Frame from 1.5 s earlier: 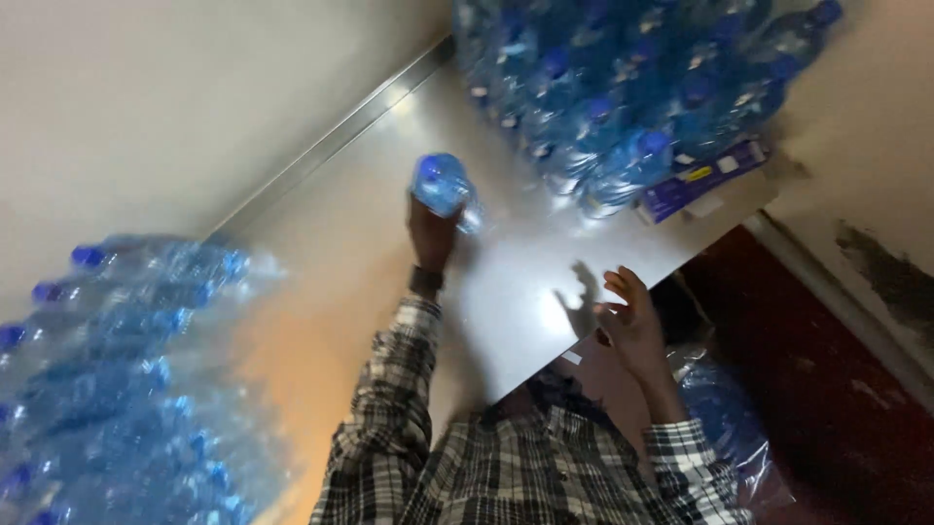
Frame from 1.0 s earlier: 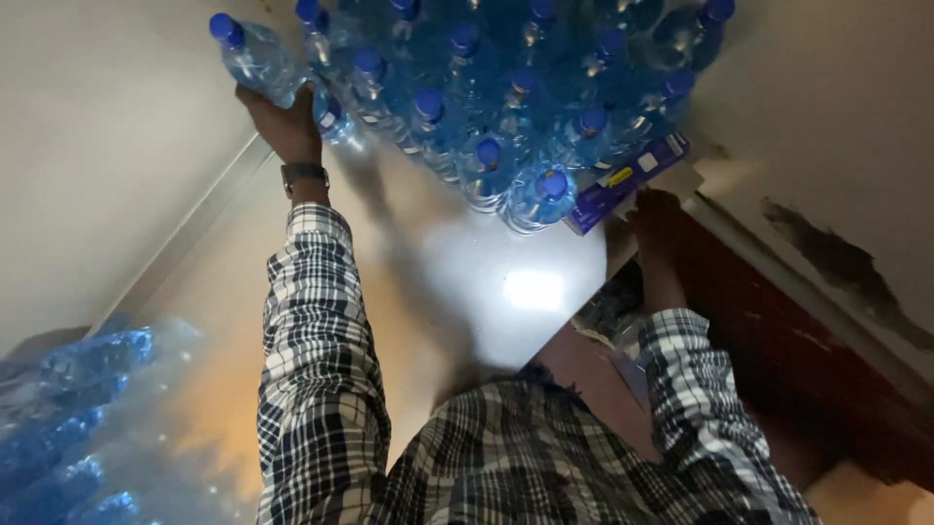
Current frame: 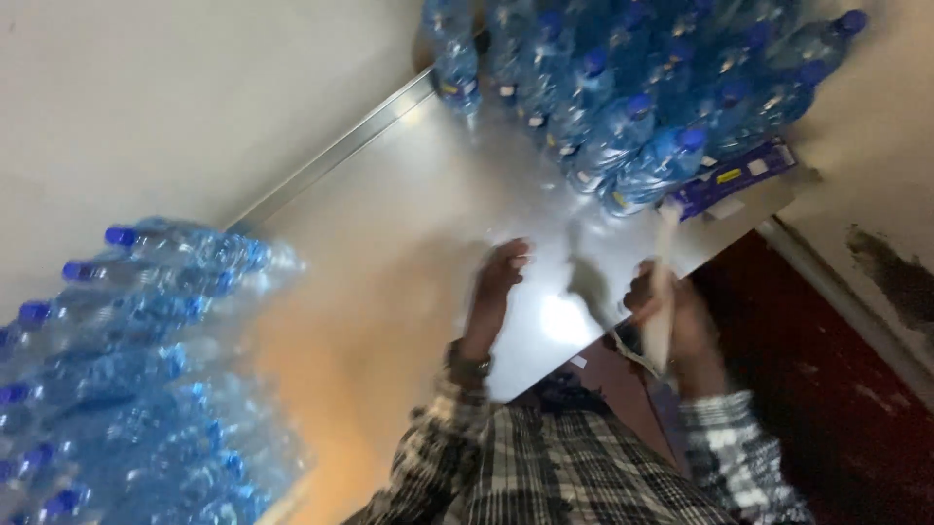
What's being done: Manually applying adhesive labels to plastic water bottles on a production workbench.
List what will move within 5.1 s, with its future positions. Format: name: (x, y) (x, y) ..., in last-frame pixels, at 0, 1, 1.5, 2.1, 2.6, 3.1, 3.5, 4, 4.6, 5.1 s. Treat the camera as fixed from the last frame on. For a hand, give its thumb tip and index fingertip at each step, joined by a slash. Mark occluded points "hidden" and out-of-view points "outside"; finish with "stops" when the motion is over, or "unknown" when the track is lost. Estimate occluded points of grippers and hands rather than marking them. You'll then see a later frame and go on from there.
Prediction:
purple adhesive label: (661, 289) (467, 406) (467, 406) (467, 400) (471, 404) (470, 419) (463, 410) (380, 400) (415, 424) (438, 433)
left hand: (516, 259)/(523, 239) (452, 375)/(449, 363) (452, 387)/(453, 371) (433, 380)/(438, 371) (449, 389)/(447, 380) (456, 403)/(465, 398) (447, 398)/(456, 395) (313, 397)/(327, 395) (419, 402)/(419, 394) (422, 412)/(431, 410)
right hand: (662, 262)/(648, 269) (487, 373)/(494, 375) (491, 388)/(494, 388) (497, 373)/(497, 369) (494, 364)/(489, 366) (484, 381)/(494, 384) (470, 418)/(473, 374) (542, 377)/(540, 386) (452, 419)/(451, 382) (440, 420)/(445, 411)

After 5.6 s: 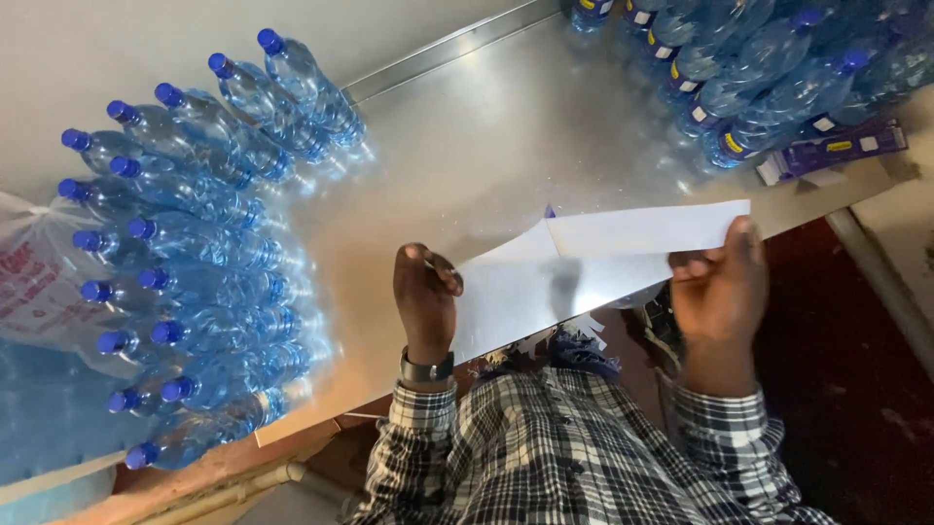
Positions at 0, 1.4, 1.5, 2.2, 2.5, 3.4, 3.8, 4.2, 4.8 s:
blue-capped water bottle: (244, 370) (244, 370) (244, 370) (233, 384) (252, 374) (478, 266) stops
purple adhesive label: (642, 230) (488, 283) (487, 281) (549, 267) (556, 299) (495, 297) (487, 307) stops
white backing paper strip: (504, 251) (588, 312) stops
left hand: (419, 253)/(428, 257) (444, 273)/(451, 261) (444, 274)/(451, 258) (278, 380)/(236, 411) (289, 347)/(250, 385) (477, 289)/(472, 282) (467, 302)/(467, 303) (457, 301)/(456, 312) (455, 292)/(454, 302)
right hand: (745, 223)/(730, 228) (557, 357)/(546, 277) (552, 341)/(547, 272) (597, 266)/(597, 255) (582, 270)/(592, 266) (524, 277)/(528, 281) (528, 286)/(531, 298) stops

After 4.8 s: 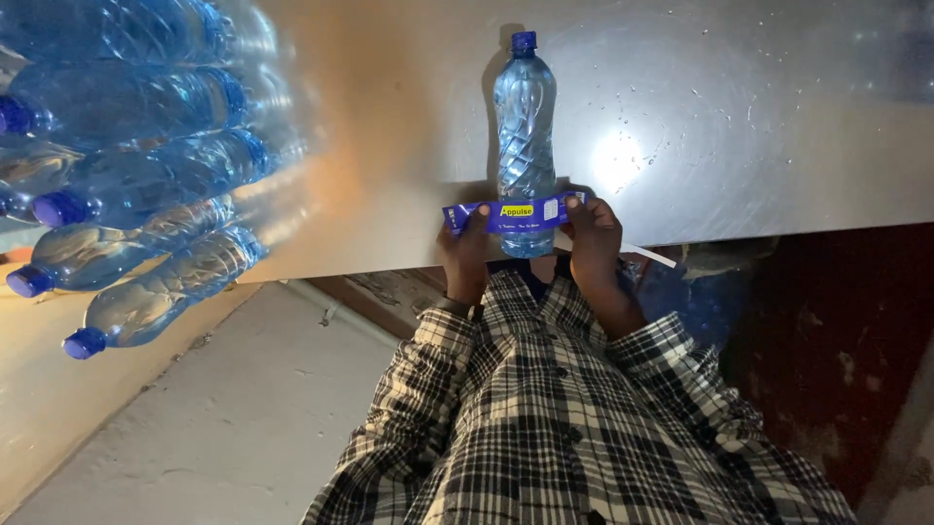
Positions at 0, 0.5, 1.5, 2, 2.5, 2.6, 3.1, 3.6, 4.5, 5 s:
blue-capped water bottle: (525, 146) (497, 155) (525, 137) (603, 154) (729, 192) (783, 171) outside outside stops
purple adhesive label: (518, 214) (493, 215) (501, 225) (518, 242) (651, 263) (689, 212) outside outside stops
purple adhesive label: hidden hidden hidden hidden hidden hidden hidden hidden outside (773, 283)
left hand: (488, 194)/(483, 208) (464, 200)/(469, 206) (464, 218)/(463, 225) (539, 304)/(459, 223) (715, 325)/(705, 160) (786, 217)/(795, 161) outside outside (573, 91)/(533, 61) (828, 247)/(838, 225)
right hand: (572, 194)/(570, 211) (528, 182)/(513, 175) (556, 121)/(487, 114) (633, 191)/(558, 107) (667, 247)/(732, 150) (723, 222)/(841, 122) outside outside outside (745, 266)/(719, 265)

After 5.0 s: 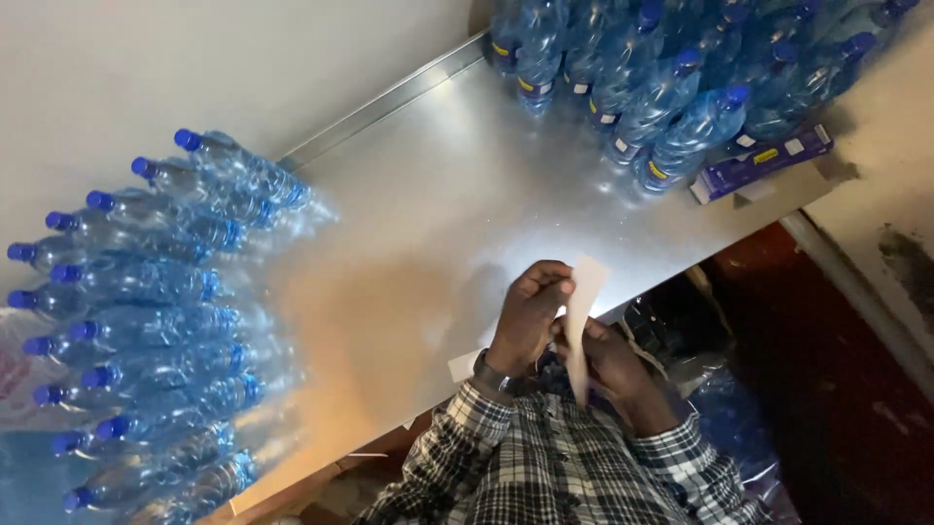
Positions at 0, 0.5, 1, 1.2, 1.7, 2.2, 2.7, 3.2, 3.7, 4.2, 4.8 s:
purple adhesive label: (581, 321) (513, 381) (477, 404) (472, 417) (447, 390) (470, 394) (401, 370) (420, 386) (430, 407) (576, 292) (464, 364)
left hand: (571, 282)/(571, 270) (514, 362)/(511, 339) (452, 393)/(459, 383) (461, 393)/(469, 392) (473, 395)/(473, 392) (456, 397)/(460, 400) (341, 386)/(346, 391) (398, 381)/(394, 378) (418, 383)/(419, 383) (456, 435)/(447, 406) (414, 408)/(419, 406)
right hand: (571, 322)/(555, 328) (527, 350)/(533, 355) (509, 369)/(515, 377) (497, 380)/(502, 385) (461, 411)/(456, 362) (484, 394)/(483, 378) (541, 337)/(544, 343) (487, 381)/(479, 350) (446, 396)/(444, 394) (571, 391)/(571, 336) (491, 361)/(502, 338)

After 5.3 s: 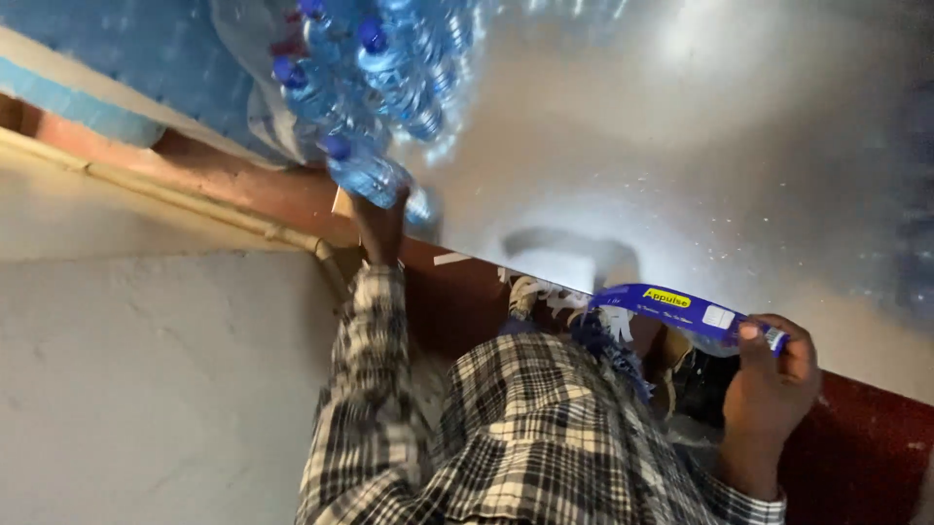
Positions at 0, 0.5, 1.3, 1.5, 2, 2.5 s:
blue-capped water bottle: (376, 181) (646, 224) (650, 229) (650, 229) (650, 229) (617, 228)
purple adhesive label: (683, 309) (679, 254) (604, 278) (610, 274) (607, 270) (577, 264)
left hand: (408, 178)/(369, 161) (646, 261)/(621, 229) (614, 255)/(608, 253) (617, 251)/(610, 248) (619, 245)/(611, 243) (568, 244)/(566, 253)
right hand: (748, 322)/(755, 320) (714, 273)/(720, 282) (637, 298)/(626, 307) (645, 289)/(632, 305) (637, 288)/(625, 301) (622, 271)/(612, 265)

